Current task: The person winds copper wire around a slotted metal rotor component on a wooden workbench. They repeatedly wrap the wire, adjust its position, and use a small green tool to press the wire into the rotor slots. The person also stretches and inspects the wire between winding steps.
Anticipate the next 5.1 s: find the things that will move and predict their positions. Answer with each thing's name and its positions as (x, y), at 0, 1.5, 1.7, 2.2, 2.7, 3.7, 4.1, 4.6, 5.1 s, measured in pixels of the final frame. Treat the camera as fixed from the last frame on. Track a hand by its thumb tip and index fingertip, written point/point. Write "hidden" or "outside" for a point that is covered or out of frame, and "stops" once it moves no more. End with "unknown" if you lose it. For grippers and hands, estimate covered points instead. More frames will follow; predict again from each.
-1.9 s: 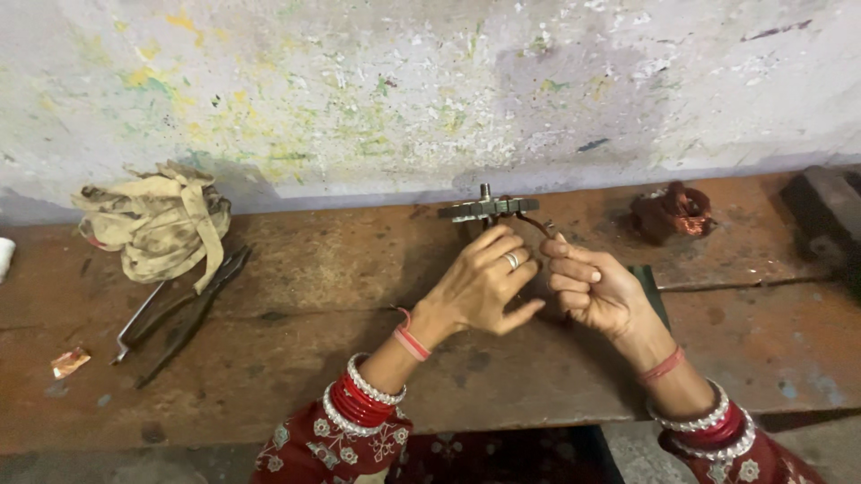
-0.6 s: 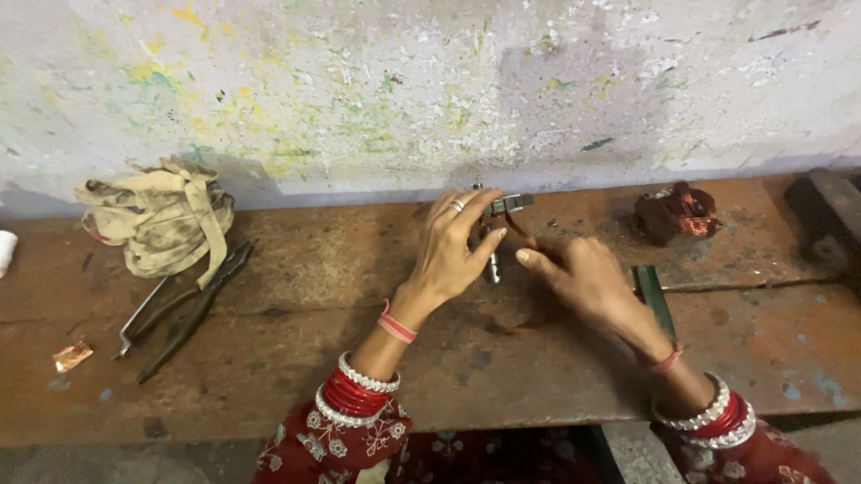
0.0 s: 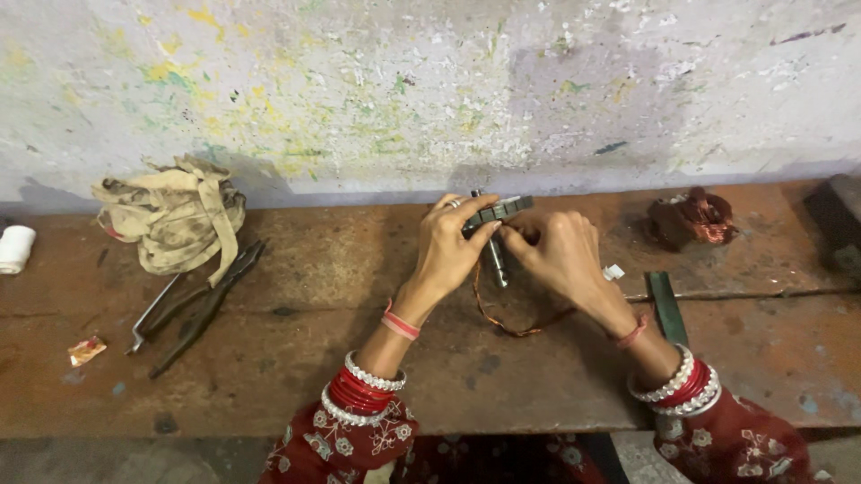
loop of bundled copper wire: (525, 325) (523, 317) (525, 317) (545, 317) (547, 305) (545, 305) (545, 299) (536, 302) (513, 304)
right hand: (505, 230)/(513, 226) (506, 229)/(517, 221) (513, 224)/(518, 215) (507, 191)/(512, 184) (492, 173)/(495, 168) (481, 206)/(495, 180) (474, 200)/(488, 193) (483, 220)/(480, 209) (470, 240)/(497, 219)

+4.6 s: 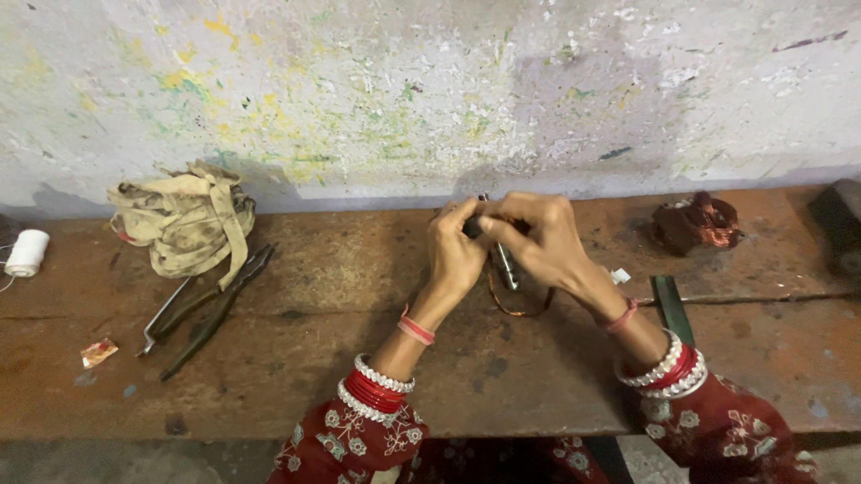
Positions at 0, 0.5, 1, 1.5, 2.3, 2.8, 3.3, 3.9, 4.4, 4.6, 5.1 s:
loop of bundled copper wire: (543, 304) (521, 307) (533, 311) (523, 307) (521, 308) (522, 308) (519, 309) (520, 310) (521, 309) (522, 308) (521, 302)
right hand: (491, 224)/(487, 213) (478, 243)/(504, 222) (511, 209)/(507, 209) (502, 236)/(509, 234) (486, 238)/(497, 218) (495, 240)/(496, 228) (492, 237)/(496, 228) (489, 240)/(500, 207) (498, 231)/(500, 215) (498, 233)/(500, 221) (499, 248)/(510, 249)

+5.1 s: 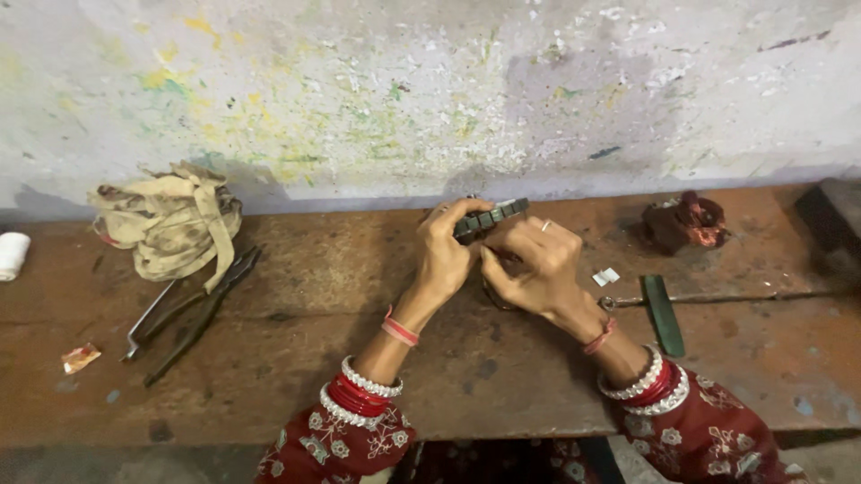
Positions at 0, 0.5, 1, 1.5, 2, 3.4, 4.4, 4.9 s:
loop of bundled copper wire: (510, 304) (510, 305) (504, 303) (513, 298) (528, 290) (525, 298) (524, 294) (542, 264)
right hand: (487, 249)/(498, 251) (490, 239)/(491, 225) (486, 251)/(497, 251) (513, 251)/(518, 250) (533, 275)/(540, 258) (498, 249)/(515, 224) (481, 215)/(485, 208) (516, 257)/(534, 259)

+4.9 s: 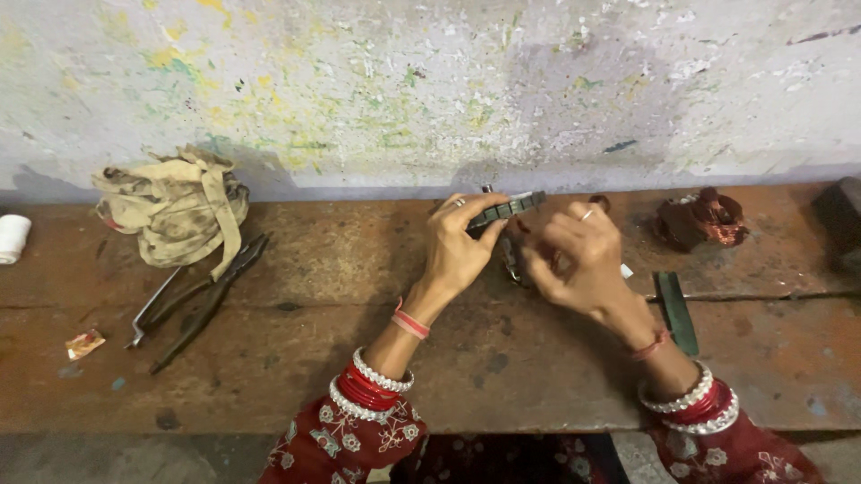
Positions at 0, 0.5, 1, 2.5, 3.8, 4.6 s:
loop of bundled copper wire: (558, 258) (562, 252) (547, 269) (541, 278) (555, 263) (553, 267)
right hand: (532, 251)/(551, 253) (559, 238)/(575, 218) (511, 231)/(527, 224) (512, 231)/(518, 218) (537, 205)/(546, 204) (530, 205)/(530, 208)

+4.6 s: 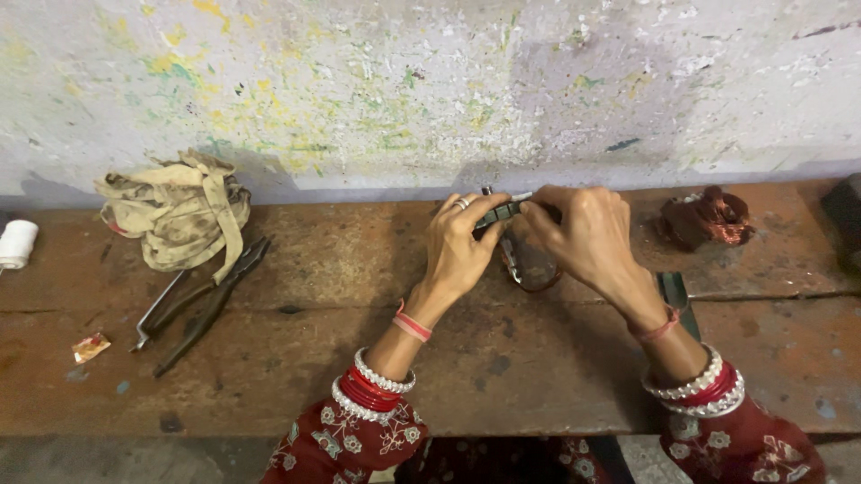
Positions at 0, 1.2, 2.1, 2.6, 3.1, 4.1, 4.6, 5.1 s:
loop of bundled copper wire: (554, 269) (538, 282) (543, 281) (557, 259) (554, 255) (567, 183) (571, 185) (572, 188)
left hand: (500, 225)/(502, 197) (506, 220)/(506, 197) (501, 223)/(505, 197) (500, 224)/(501, 195) (501, 223)/(498, 194) (503, 191)/(505, 194) (489, 181)/(495, 193) (473, 176)/(487, 182)
right hand: (530, 207)/(531, 209) (518, 226)/(524, 222) (526, 210)/(529, 210) (527, 187)/(527, 188) (507, 171)/(510, 170) (530, 216)/(535, 212) (504, 223)/(516, 193) (503, 223)/(516, 192)

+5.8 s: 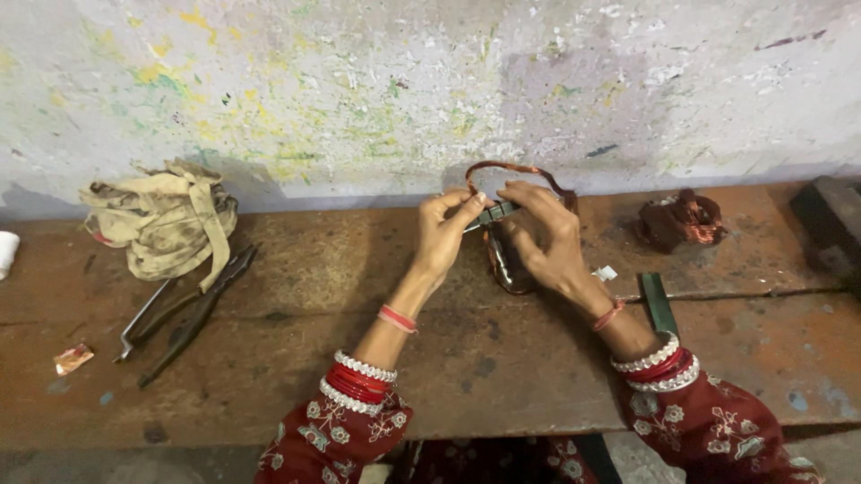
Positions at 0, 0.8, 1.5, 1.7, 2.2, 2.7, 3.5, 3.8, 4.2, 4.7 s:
loop of bundled copper wire: (566, 199) (557, 200) (543, 225) (544, 240) (539, 236) (538, 221) (538, 205) (537, 206) (547, 222) (556, 211)
left hand: (480, 200)/(490, 205) (471, 193)/(483, 205) (495, 212)/(489, 203) (498, 221)/(490, 203) (500, 222)/(492, 206) (499, 221)/(496, 202) (501, 221)/(494, 203) (496, 221)/(495, 200) (493, 233)/(500, 201) (501, 222)/(495, 193)
right hand: (512, 223)/(502, 189) (496, 222)/(497, 194) (520, 194)/(511, 182) (492, 180)/(492, 180) (495, 180)/(512, 186) (506, 199)/(513, 200) (502, 222)/(511, 190) (495, 220)/(506, 207) (527, 244)/(519, 237) (562, 217)/(562, 251)

